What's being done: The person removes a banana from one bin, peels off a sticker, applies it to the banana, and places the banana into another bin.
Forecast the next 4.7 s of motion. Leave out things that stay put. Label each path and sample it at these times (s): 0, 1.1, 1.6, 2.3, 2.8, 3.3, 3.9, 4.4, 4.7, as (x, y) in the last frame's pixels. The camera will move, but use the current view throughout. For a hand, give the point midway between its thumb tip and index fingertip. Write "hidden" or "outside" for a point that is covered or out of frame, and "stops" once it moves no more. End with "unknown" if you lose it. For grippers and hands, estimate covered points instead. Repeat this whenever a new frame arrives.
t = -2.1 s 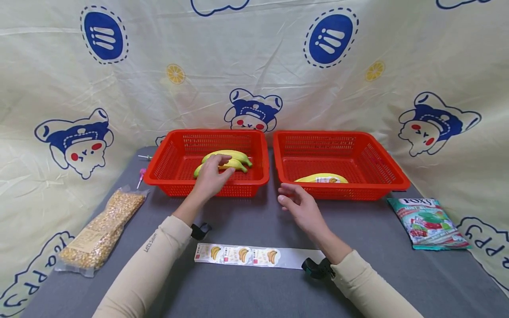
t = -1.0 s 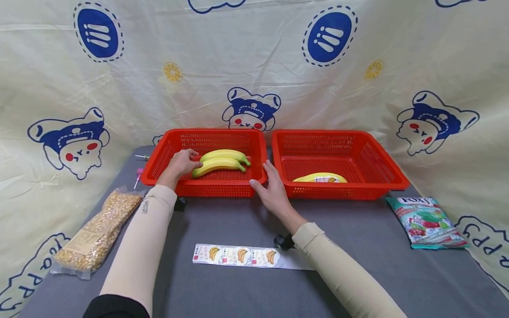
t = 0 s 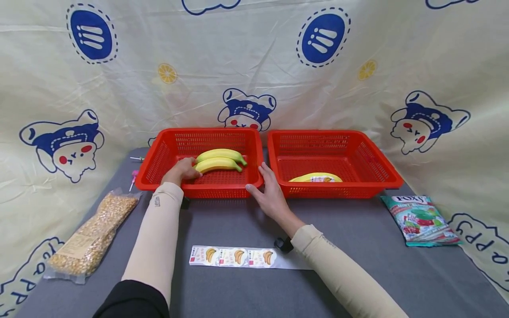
yellow banana with green stem: (216, 163) (224, 166) (222, 159) (214, 158) (215, 202) (242, 214) stops
left hand: (209, 168) (222, 169) (220, 160) (207, 168) (209, 206) (236, 213) (246, 213) (238, 210) (241, 219)
right hand: (261, 175) (261, 176) (262, 176) (262, 175) (261, 175) (262, 174) (261, 174) (268, 180) (277, 199)

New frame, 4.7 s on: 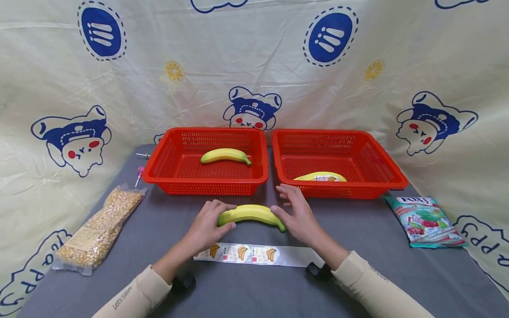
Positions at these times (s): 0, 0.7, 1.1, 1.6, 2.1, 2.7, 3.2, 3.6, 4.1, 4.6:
white sticker with banana picture: (266, 255) (266, 255) (266, 255) (266, 255) (266, 257) (266, 256) (272, 250) (264, 246) (258, 241) (258, 240)
left hand: (245, 217) (252, 251) (253, 256) (254, 256) (254, 256) (254, 256) (255, 254) (264, 248) (262, 244) (262, 241)
right hand: (282, 197) (275, 250) (276, 254) (278, 256) (279, 255) (280, 255) (282, 247) (275, 242) stops

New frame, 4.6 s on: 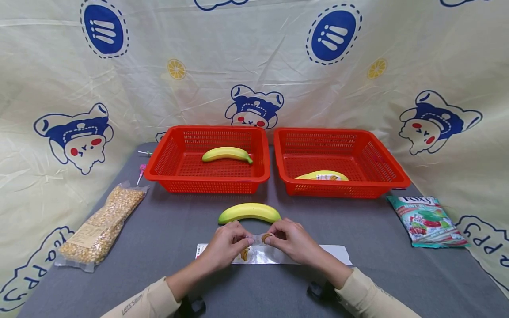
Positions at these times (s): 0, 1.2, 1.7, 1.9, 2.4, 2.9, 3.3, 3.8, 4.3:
white sticker with banana picture: (259, 238) (251, 207) stops
left hand: (263, 240) (252, 206) (253, 207) (253, 206) (253, 206) (255, 204) (254, 208) stops
right hand: (274, 239) (269, 211) (269, 211) (270, 210) (270, 209) (269, 207) (271, 208) (265, 210) (267, 213)

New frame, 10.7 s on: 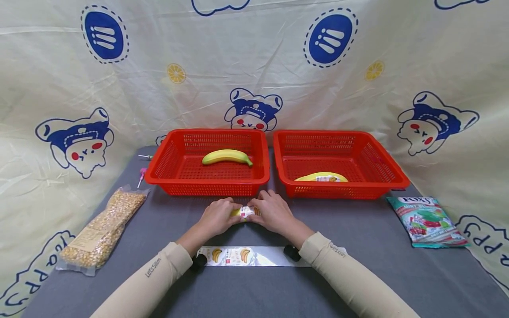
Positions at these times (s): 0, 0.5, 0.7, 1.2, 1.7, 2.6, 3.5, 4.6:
yellow banana with green stem: (249, 214) (251, 214) (251, 213) (251, 214) (251, 215) (253, 215) (276, 198) (323, 154)
white sticker with banana picture: (251, 211) (253, 212) (253, 211) (253, 212) (254, 213) (253, 212) (274, 195) (321, 151)
left hand: (253, 212) (252, 212) (252, 212) (244, 214) (243, 217) (243, 217) (261, 201) (310, 160)
right hand: (258, 213) (269, 214) (269, 214) (269, 214) (271, 214) (343, 187) (349, 184) (349, 184)

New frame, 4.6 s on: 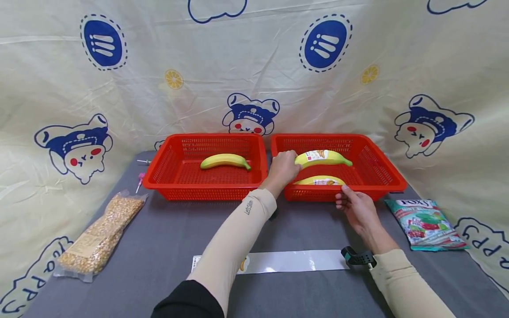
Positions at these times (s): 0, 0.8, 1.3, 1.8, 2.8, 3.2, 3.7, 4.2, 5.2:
yellow banana with green stem: (320, 157) (320, 172) (323, 172) (320, 169) stops
white sticker with banana picture: (317, 155) (321, 170) (324, 170) (317, 166) stops
left hand: (307, 163) (311, 174) (312, 173) (308, 168) (262, 174) (233, 163) (217, 153) (218, 151) (225, 146)
right hand: (346, 187) (346, 187) (346, 187) (346, 188) (313, 196) (285, 187) (270, 177) (268, 174) (266, 182)

